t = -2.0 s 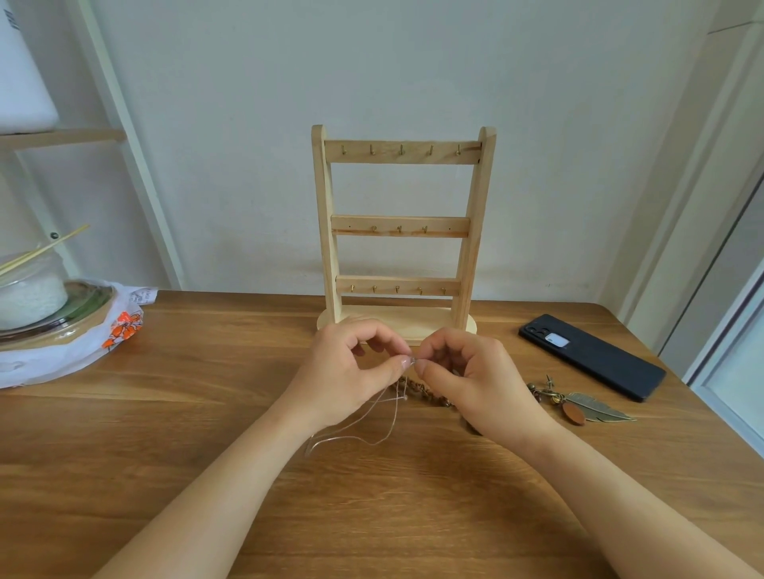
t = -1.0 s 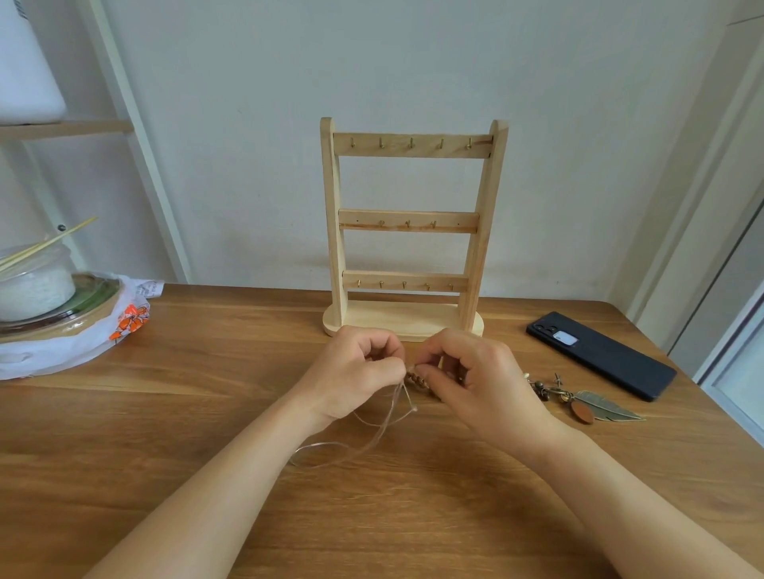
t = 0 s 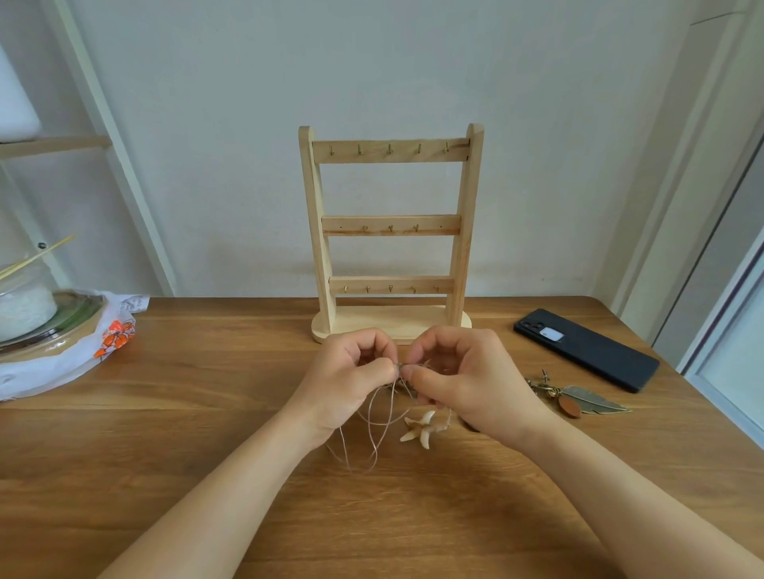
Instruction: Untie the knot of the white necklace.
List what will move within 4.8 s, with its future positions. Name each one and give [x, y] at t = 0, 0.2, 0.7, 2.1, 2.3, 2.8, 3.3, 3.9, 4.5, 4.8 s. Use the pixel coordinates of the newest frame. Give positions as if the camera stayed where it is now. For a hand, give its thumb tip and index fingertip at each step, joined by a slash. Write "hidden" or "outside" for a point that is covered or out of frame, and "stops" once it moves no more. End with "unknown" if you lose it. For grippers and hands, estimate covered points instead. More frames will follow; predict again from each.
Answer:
left hand: [398, 375]/[396, 376] [400, 377]/[400, 378] [402, 382]/[407, 386] [385, 391]/[388, 395] [394, 383]/[396, 387] [398, 384]/[403, 387] [398, 379]/[408, 377] [405, 374]/[406, 360] [396, 379]/[399, 386] [405, 367]/[410, 362]
right hand: [406, 372]/[408, 369] [412, 372]/[411, 375] [422, 387]/[418, 387] [430, 375]/[433, 373] [409, 386]/[411, 382] [415, 379]/[418, 382] [420, 371]/[422, 373] [413, 366]/[417, 368] [425, 366]/[428, 366] [419, 367]/[418, 366]

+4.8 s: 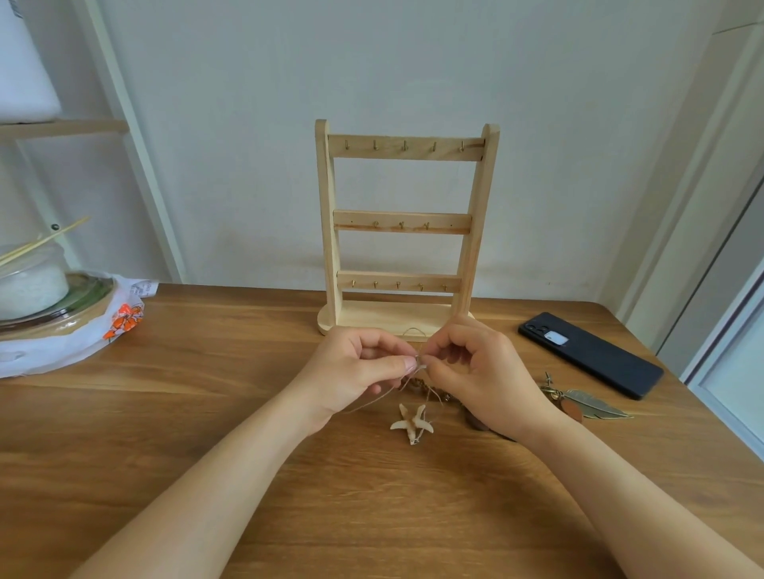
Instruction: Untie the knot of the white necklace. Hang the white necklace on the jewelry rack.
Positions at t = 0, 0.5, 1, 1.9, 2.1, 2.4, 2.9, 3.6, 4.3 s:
white cord necklace with starfish pendant: [412, 413] [414, 409] [415, 413] [476, 380] [481, 374] [490, 367] [475, 366] [453, 316] [350, 157]
left hand: [410, 363]/[415, 359] [376, 331]/[371, 348] [383, 330]/[380, 328] [281, 284]/[303, 322] [280, 284]/[310, 317] [276, 288]/[292, 300] [282, 312]/[285, 291] [364, 229]/[344, 265] [318, 213]/[320, 216]
right hand: [423, 364]/[423, 363] [446, 340]/[443, 350] [440, 333]/[441, 343] [477, 320]/[477, 312] [476, 321]/[477, 316] [516, 294]/[505, 307] [500, 287]/[495, 310] [436, 253]/[438, 278] [374, 110]/[377, 124]

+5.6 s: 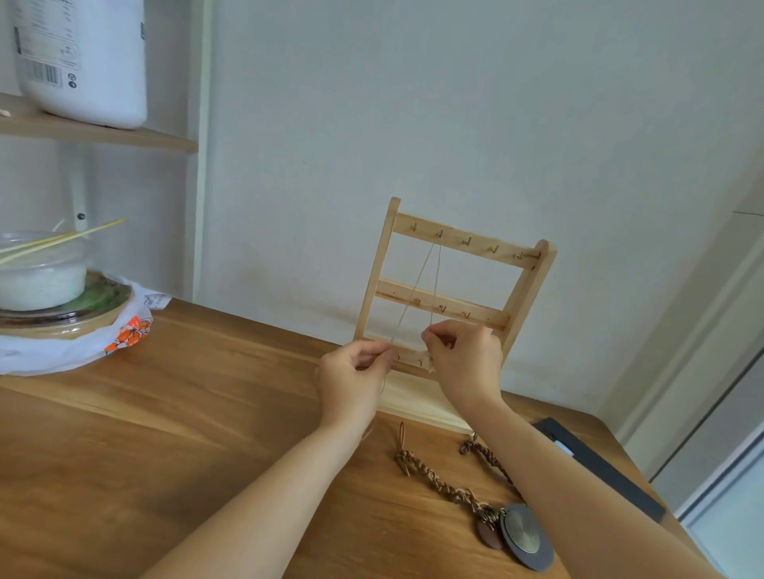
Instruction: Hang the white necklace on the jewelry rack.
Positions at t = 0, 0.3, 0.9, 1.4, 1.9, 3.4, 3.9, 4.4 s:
white cord necklace with starfish pendant: [424, 308] [422, 319] [425, 326] [436, 325] [421, 322] [424, 321] [416, 315] [414, 319]
left hand: [393, 352]/[392, 348] [395, 361]/[396, 358] [408, 366]/[416, 375] [383, 350]/[386, 364] [394, 366]/[388, 382] [415, 290]/[406, 287] [406, 322]/[405, 334] [404, 323]/[408, 326]
right hand: [431, 331]/[423, 332] [429, 334]/[426, 330] [430, 343]/[427, 345] [435, 342]/[426, 352] [429, 328]/[420, 343] [420, 337]/[411, 343] [406, 335]/[401, 350] [432, 355]/[434, 335]

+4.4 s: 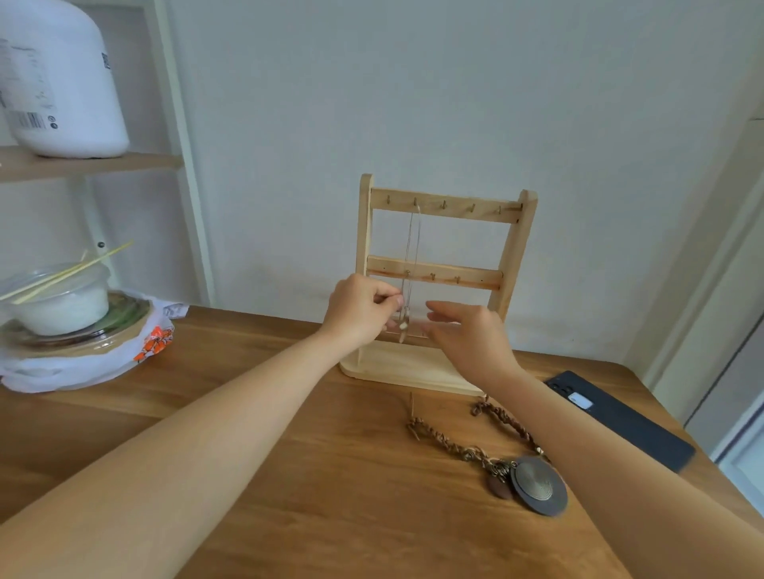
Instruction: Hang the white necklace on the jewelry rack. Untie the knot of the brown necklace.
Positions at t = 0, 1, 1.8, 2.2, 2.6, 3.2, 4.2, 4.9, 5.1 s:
brown cord necklace with round disc pendant: [495, 467] [480, 446] [481, 442] [465, 429] [472, 436] [473, 433] [469, 440] stops
left hand: [397, 298]/[403, 300] [433, 430]/[442, 424] [435, 436]/[438, 418] [409, 408]/[412, 401] [417, 415]/[426, 409] [410, 411]/[417, 417] [416, 426]/[421, 437] [427, 436]/[436, 427] [409, 410]/[423, 428]
right hand: [428, 325]/[431, 305] [459, 447]/[446, 420] [452, 430]/[438, 415] [438, 428]/[434, 421] [446, 430]/[434, 413] [446, 422]/[446, 431] [447, 431]/[443, 424] [443, 433]/[434, 425] [443, 430]/[434, 420]

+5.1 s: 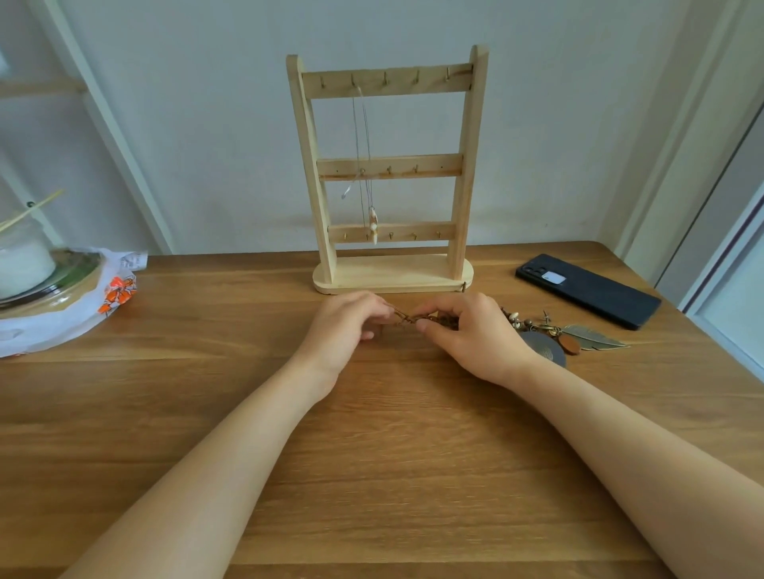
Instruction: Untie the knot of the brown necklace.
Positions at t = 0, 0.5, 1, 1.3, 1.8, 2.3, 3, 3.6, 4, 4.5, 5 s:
left hand: [382, 303]/[396, 316] [383, 289]/[379, 257] [404, 321]/[403, 315] [393, 313]/[395, 315] [398, 317]/[404, 306] [370, 297]/[365, 297] [371, 267]/[374, 290] [370, 268]/[382, 295] [360, 274]/[379, 302] [381, 296]/[381, 266] [404, 326]/[408, 318]

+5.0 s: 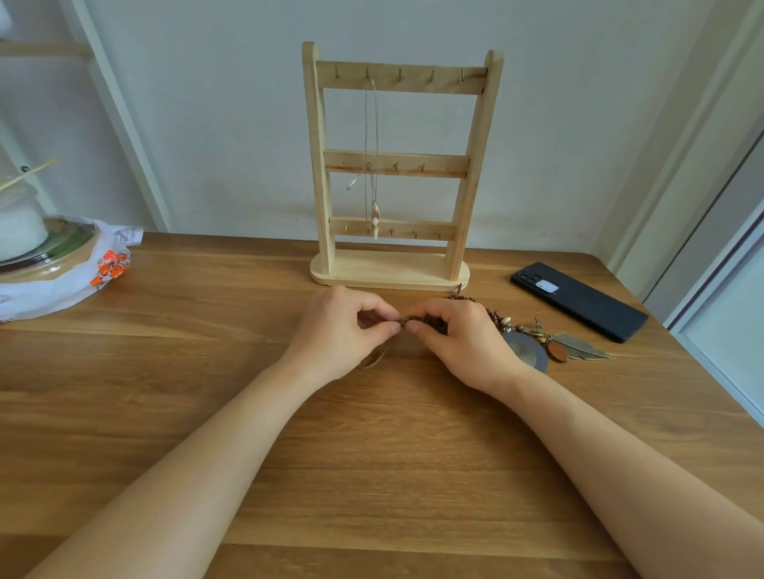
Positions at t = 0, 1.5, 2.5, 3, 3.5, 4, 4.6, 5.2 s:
brown cord necklace with round disc pendant: [434, 324] [434, 316] [437, 313] [452, 303] [450, 302] [444, 312] [442, 310] [449, 303]
left hand: [399, 323]/[403, 315] [398, 320]/[403, 308] [371, 301]/[371, 310] [344, 257]/[357, 298] [357, 270]/[378, 267] [392, 307]/[398, 304] [378, 298]/[389, 311] [352, 275]/[351, 261]
right hand: [409, 321]/[399, 320] [413, 317]/[408, 312] [416, 310]/[413, 305] [431, 300]/[431, 295] [428, 301]/[426, 298] [418, 314]/[414, 306] [417, 311]/[414, 303] [434, 303]/[429, 295]

